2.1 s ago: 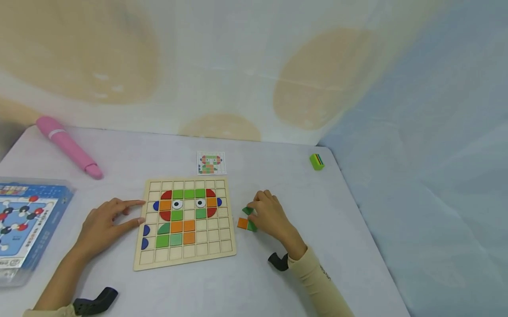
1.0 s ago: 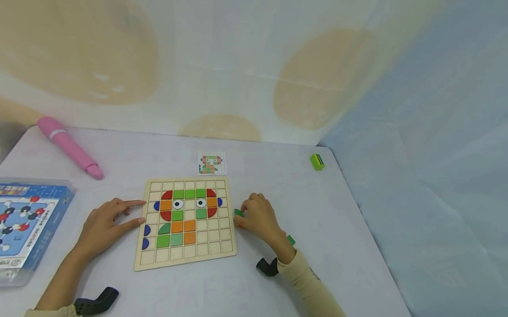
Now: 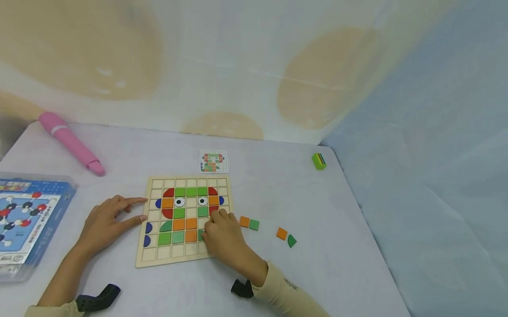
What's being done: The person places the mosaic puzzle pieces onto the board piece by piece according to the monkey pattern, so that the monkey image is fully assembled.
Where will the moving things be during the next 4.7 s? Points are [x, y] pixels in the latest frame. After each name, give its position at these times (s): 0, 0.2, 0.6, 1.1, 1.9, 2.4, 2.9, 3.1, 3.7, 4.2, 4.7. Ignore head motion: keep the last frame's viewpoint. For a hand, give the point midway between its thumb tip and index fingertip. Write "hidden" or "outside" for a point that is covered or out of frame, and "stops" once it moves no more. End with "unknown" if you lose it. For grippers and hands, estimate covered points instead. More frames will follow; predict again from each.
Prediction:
green quarter-circle tile: [291, 240] [291, 240] [292, 240] [292, 239] [286, 240] [173, 261] [147, 252] stops
right hand: [207, 233] [214, 230] [271, 228] [292, 243] [285, 244] [180, 261] [151, 255] [152, 253] [177, 245] [245, 224] [246, 221]

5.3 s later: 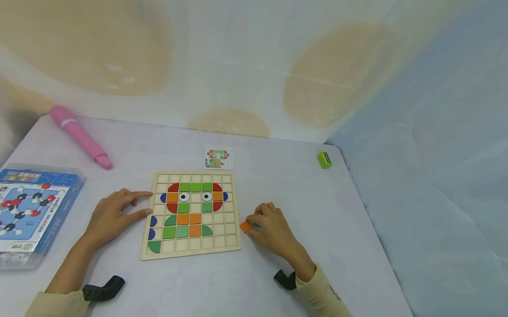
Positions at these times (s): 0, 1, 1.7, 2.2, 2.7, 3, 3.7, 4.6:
orange square tile: [246, 227] [168, 248] stops
green square tile: [256, 225] [256, 225] [256, 225] [256, 225] [256, 225] [256, 225] [253, 223] [180, 245]
right hand: [248, 228] [177, 245] [174, 245] [230, 226] [283, 231] [280, 229] [253, 226] [183, 245]

